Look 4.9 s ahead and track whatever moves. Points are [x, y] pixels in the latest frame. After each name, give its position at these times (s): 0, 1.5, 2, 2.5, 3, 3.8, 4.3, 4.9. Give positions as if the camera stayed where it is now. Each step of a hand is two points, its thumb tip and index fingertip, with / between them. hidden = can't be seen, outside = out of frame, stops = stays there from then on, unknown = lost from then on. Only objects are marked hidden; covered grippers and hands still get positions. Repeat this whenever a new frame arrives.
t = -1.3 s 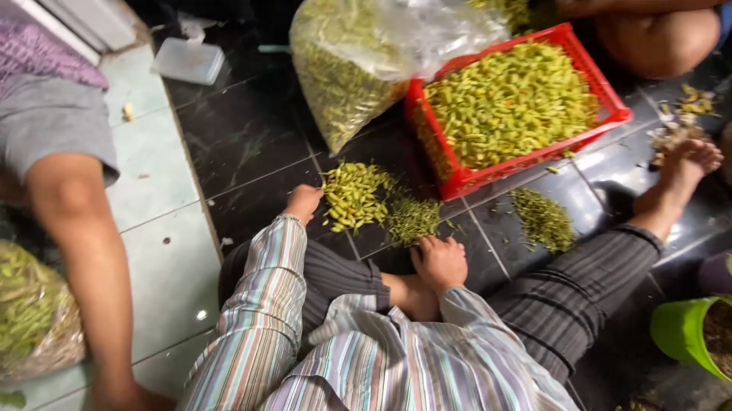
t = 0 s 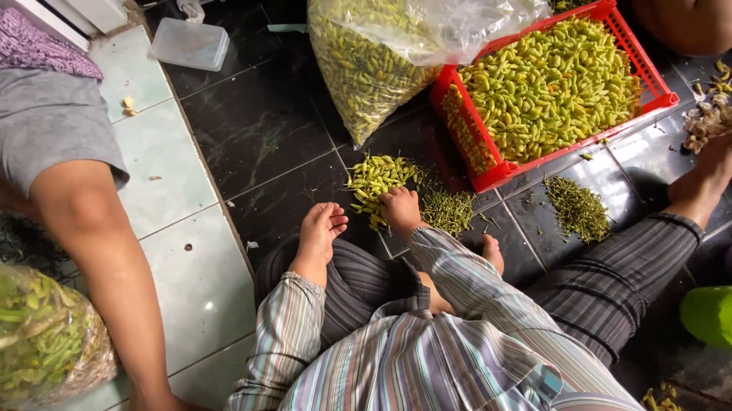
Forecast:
left hand: [330, 203]/[335, 206] [344, 197]/[348, 202] [351, 205]/[355, 208] [309, 191]/[319, 192] [297, 189]/[319, 187] [373, 216]/[370, 205] [373, 217]/[371, 205] [373, 219]/[369, 216]
right hand: [381, 207]/[382, 201] [399, 198]/[398, 193] [402, 201]/[400, 196] [394, 206]/[392, 201] [351, 232]/[352, 232] [376, 202]/[374, 203] [370, 208]/[372, 212] [395, 212]/[400, 210]

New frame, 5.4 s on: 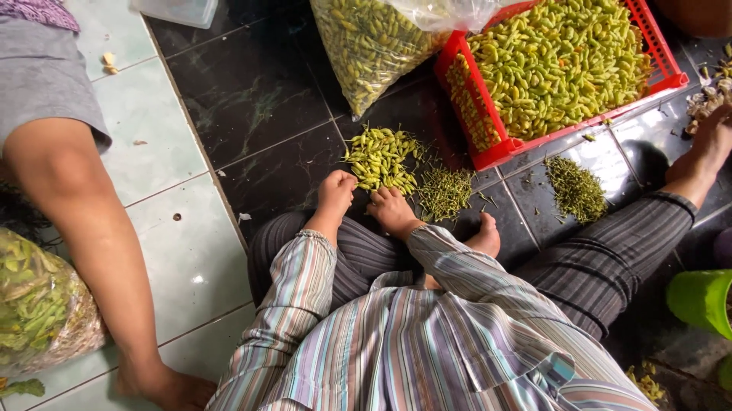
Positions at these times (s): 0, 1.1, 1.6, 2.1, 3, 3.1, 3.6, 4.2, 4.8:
left hand: [352, 182]/[357, 183] [376, 200]/[374, 200] [364, 190]/[370, 186] [371, 191]/[371, 189] [379, 198]/[382, 202] [378, 196]/[380, 201] [382, 195]/[379, 187] [381, 204]/[378, 202] [364, 183]/[368, 184]
right hand: [371, 208]/[371, 207] [381, 205]/[386, 206] [404, 180]/[400, 171] [395, 173]/[394, 169] [428, 188]/[431, 183] [418, 188]/[425, 182] [384, 195]/[386, 192] [386, 193]/[388, 196] [376, 197]/[380, 191]

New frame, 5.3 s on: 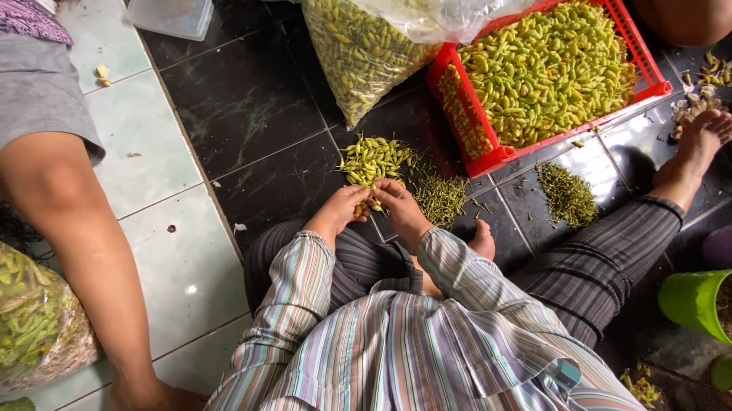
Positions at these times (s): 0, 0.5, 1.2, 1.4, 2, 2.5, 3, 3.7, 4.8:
right hand: [371, 189]/[372, 184] [374, 193]/[380, 196] [401, 186]/[406, 188] [387, 187]/[392, 182] [377, 197]/[377, 193] [376, 190]/[383, 196] [416, 190]/[420, 183] [399, 190]/[398, 184] [416, 191]/[420, 176]

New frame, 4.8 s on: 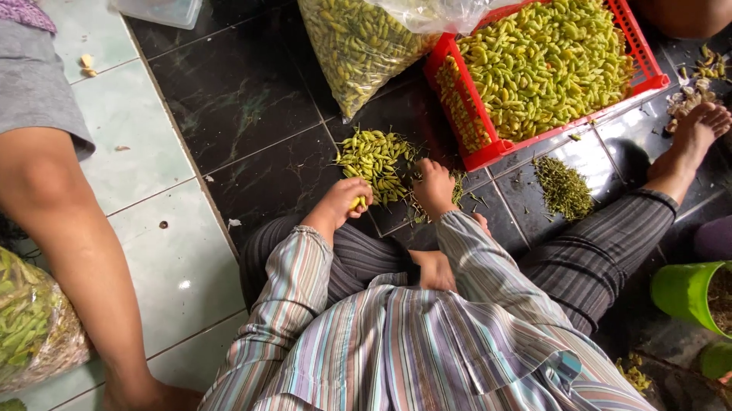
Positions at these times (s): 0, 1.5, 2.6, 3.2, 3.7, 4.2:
right hand: [414, 183]/[418, 167] [405, 172]/[409, 173] [410, 187]/[411, 183] [398, 189]/[402, 183] [374, 191]/[376, 182] [381, 184]/[386, 183]

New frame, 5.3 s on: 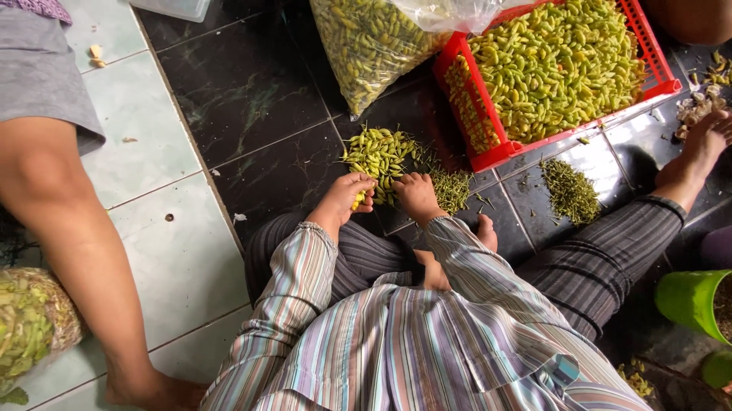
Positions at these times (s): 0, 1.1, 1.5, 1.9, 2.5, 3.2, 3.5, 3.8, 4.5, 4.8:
left hand: [372, 181]/[374, 180] [380, 187]/[375, 185] [378, 183]/[372, 186] [370, 181]/[371, 182] [379, 190]/[380, 187] [374, 180]/[376, 184] [371, 181]/[378, 178] [373, 183]/[377, 181] [382, 193]/[379, 187] [387, 193]/[382, 187]
right hand: [397, 194]/[396, 188] [382, 187]/[387, 188] [378, 182]/[383, 188] [424, 186]/[429, 179] [399, 184]/[401, 184] [416, 187]/[418, 179] [392, 180]/[398, 176] [395, 180]/[394, 171] [375, 185]/[378, 181] [380, 179]/[382, 182]

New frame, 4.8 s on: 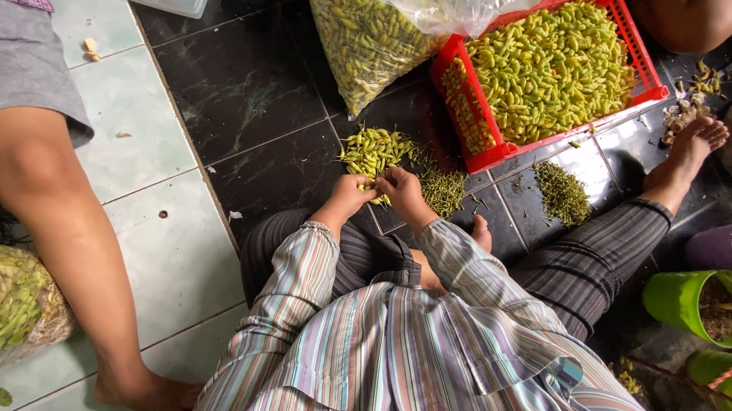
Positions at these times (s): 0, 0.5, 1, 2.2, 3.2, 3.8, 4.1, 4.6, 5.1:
left hand: [384, 194]/[379, 187] [366, 177]/[367, 183] [372, 182]/[371, 179] [359, 179]/[357, 178] [373, 184]/[370, 185] [375, 183]/[369, 185] [370, 182]/[367, 183] [364, 170]/[370, 178] [375, 190]/[373, 189]
right hand: [378, 179]/[379, 183] [388, 191]/[393, 184] [379, 180]/[380, 184] [404, 194]/[403, 183] [376, 192]/[380, 186] [376, 187]/[382, 187] [415, 180]/[417, 179] [383, 197]/[387, 195] [382, 182]/[385, 186]

